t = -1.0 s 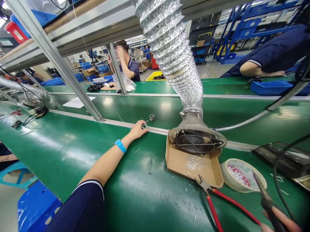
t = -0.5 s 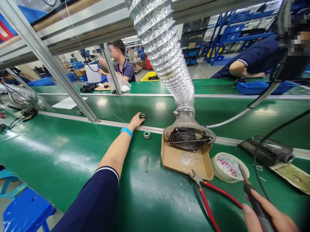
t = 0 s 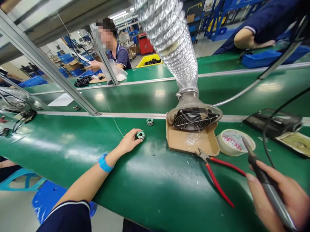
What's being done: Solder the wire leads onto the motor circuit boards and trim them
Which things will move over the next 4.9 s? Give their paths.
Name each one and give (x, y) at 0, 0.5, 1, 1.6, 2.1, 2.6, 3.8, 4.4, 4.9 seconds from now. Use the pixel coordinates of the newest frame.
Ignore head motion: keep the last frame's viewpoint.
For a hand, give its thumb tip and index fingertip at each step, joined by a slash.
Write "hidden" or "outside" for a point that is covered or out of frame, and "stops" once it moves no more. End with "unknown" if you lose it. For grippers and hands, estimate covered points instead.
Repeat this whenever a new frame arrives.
soldering iron: (264, 180) (234, 205) (219, 195) (216, 199) (216, 202) (209, 190) (236, 229) (226, 204) (257, 176)
small motor with green circuit board: (140, 135) (185, 181) (190, 193) (194, 194) (192, 196) (188, 184) (180, 171) stops
thin solder wire: (117, 125) (130, 124) (134, 131) (136, 134) (136, 135) (135, 129) (134, 121) (136, 122) (132, 124)
left hand: (142, 140)/(142, 133) (183, 194)/(188, 178) (190, 209)/(194, 187) (190, 209)/(195, 190) (190, 212)/(194, 190) (186, 198)/(183, 182) (173, 170)/(174, 170) (176, 174)/(184, 166) (171, 168)/(177, 157)
right hand: (244, 175)/(256, 157) (202, 184)/(204, 165) (193, 184)/(192, 162) (193, 186)/(192, 167) (193, 187)/(190, 168) (183, 188)/(195, 165) (210, 208)/(210, 199) (212, 192)/(211, 188) (240, 169)/(245, 153)

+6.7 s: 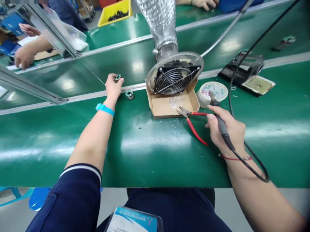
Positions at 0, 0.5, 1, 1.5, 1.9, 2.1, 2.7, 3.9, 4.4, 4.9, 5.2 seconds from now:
soldering iron: (220, 122) (222, 121) (211, 129) (197, 139) (197, 142) (193, 141) (183, 140) (214, 153) (209, 142) (213, 128) (216, 122)
small motor with green circuit board: (130, 95) (128, 95) (153, 128) (171, 145) (175, 148) (175, 149) (170, 140) (164, 134) stops
small motor with green circuit board: (118, 78) (103, 88) stops
thin solder wire: (95, 75) (102, 84) (113, 103) (103, 106) (107, 108) (106, 108) (104, 95) (110, 97) (110, 100) stops
left hand: (122, 80)/(118, 77) (131, 96)/(129, 89) (160, 136)/(159, 122) (177, 156)/(177, 141) (180, 161)/(180, 145) (180, 161)/(179, 146) (168, 147)/(170, 138) (158, 136)/(163, 133) (163, 139)/(169, 130) (165, 140)/(168, 127) (166, 141)/(170, 131)

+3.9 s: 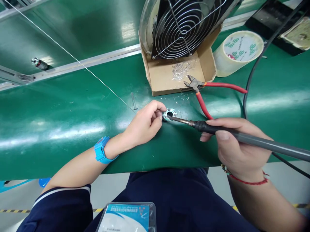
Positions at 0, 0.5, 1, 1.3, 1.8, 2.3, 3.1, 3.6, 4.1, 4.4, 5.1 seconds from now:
soldering iron: (237, 137) (232, 122) (234, 102) (235, 94) (226, 117) (219, 124) (237, 97) (238, 91) (257, 89) (285, 129) (229, 130)
red-handled cutting pliers: (202, 89) (202, 89) (202, 89) (202, 92) (196, 124) (192, 127) (205, 88) stops
small motor with green circuit board: (169, 115) (167, 115) (169, 115) (168, 118) (168, 123) (168, 123) (106, 45) (93, 42) (71, 36) stops
small motor with green circuit board: hidden hidden hidden hidden hidden hidden hidden outside (125, 78) (164, 121) (182, 138)
thin solder wire: (80, 63) (82, 69) (81, 69) (80, 68) (83, 71) (86, 67) (52, 25) (61, 17) (72, 42) (52, 48) (87, 83)
left hand: (158, 118)/(165, 114) (164, 120)/(172, 109) (166, 122)/(171, 105) (167, 123)/(173, 110) (172, 129)/(171, 116) (169, 126)/(168, 115) (113, 51)/(107, 44) (111, 37)/(100, 20) (132, 96)/(129, 84) (168, 129)/(170, 115) (198, 157)/(190, 132)
right hand: (212, 130)/(209, 122) (214, 117)/(208, 112) unknown

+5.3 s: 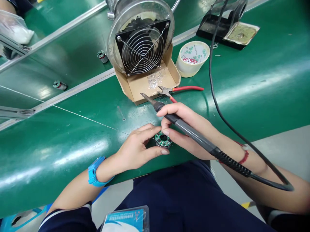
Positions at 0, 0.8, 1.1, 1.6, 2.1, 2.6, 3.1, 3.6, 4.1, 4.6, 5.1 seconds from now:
soldering iron: (186, 128) (180, 112) (177, 115) (176, 122) (165, 121) (165, 112) (170, 110) (195, 120) (207, 127) (200, 126) (191, 117)
small motor with green circuit board: (163, 139) (155, 128) (155, 131) (156, 134) (153, 125) (153, 114) stops
small motor with green circuit board: (102, 57) (102, 57) (102, 57) (102, 57) (102, 57) (64, 76) (104, 94) (111, 97) stops
thin solder wire: (73, 113) (67, 106) (68, 109) (66, 106) (52, 85) (41, 82) (63, 71) (57, 101) (74, 85) (83, 88) (85, 96)
left hand: (172, 152)/(169, 133) (159, 136)/(162, 121) (160, 140)/(165, 126) (162, 142)/(164, 130) (155, 132)/(155, 120) (76, 80)/(62, 72) (108, 97)/(100, 87) (115, 116)/(116, 105) (144, 116)/(147, 108) (145, 116)/(149, 108) (152, 121)/(158, 110)
right hand: (164, 129)/(157, 116) (159, 118)/(157, 98) (157, 123)/(151, 104) (157, 124)/(148, 111) (152, 130)/(150, 109) (157, 117)/(151, 103) (160, 113)/(155, 100) (176, 117)/(173, 105) (184, 123)/(183, 116) (180, 123)/(179, 116) (180, 114)/(180, 111)

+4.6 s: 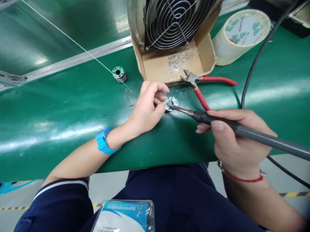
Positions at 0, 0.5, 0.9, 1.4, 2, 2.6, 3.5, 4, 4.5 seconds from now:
soldering iron: (237, 130) (231, 115) (227, 116) (233, 97) (238, 83) (235, 103) (248, 84) (245, 83) (238, 120)
red-handled cutting pliers: (199, 83) (199, 83) (199, 83) (199, 83) (199, 96) (198, 116) (199, 83) stops
small motor with green circuit board: (170, 104) (169, 106) (168, 106) (168, 106) (175, 115) (166, 115) (81, 21) (34, 9) (34, 9)
small motor with green circuit board: (120, 74) (120, 74) (120, 74) (120, 74) (120, 74) (120, 74) (120, 74) (117, 77) (169, 116)
thin solder wire: (85, 51) (87, 65) (92, 69) (86, 66) (78, 67) (83, 63) (36, 34) (46, 35) (35, 48)
left hand: (158, 105)/(167, 95) (164, 112)/(176, 100) (166, 112)/(175, 101) (166, 114)/(175, 97) (175, 123)/(180, 105) (172, 120)/(170, 106) (97, 36)/(90, 29) (120, 82)/(119, 67) (177, 129)/(174, 111)
right hand: (206, 120)/(208, 112) (214, 109)/(213, 106) (218, 108)/(215, 106) unknown

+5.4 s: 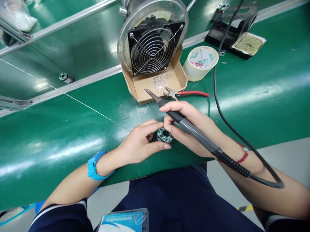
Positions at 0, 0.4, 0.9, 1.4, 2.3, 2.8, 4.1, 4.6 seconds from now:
soldering iron: (191, 128) (171, 122) (163, 127) (209, 130) (202, 126) hidden (201, 115) (200, 95)
red-handled cutting pliers: (178, 95) (178, 95) (178, 95) (178, 95) (178, 95) (178, 95) (179, 123) (180, 97)
small motor with green circuit board: (165, 135) (159, 121) (150, 129) (157, 119) (157, 118) (157, 119) (157, 121) (140, 107)
thin solder wire: (75, 99) (66, 88) (63, 99) (72, 84) (82, 90) (84, 91) (86, 91) (72, 81)
left hand: (175, 147)/(172, 131) (155, 128)/(157, 116) (149, 136)/(150, 110) (144, 121)/(146, 124) (152, 123)/(158, 113) (154, 124)/(157, 110) (159, 127)/(156, 118) (149, 113)/(142, 100)
right hand: (168, 125)/(161, 111) (158, 126)/(157, 108) (154, 126)/(149, 120) (185, 126)/(185, 114) (185, 122)/(184, 117) unknown

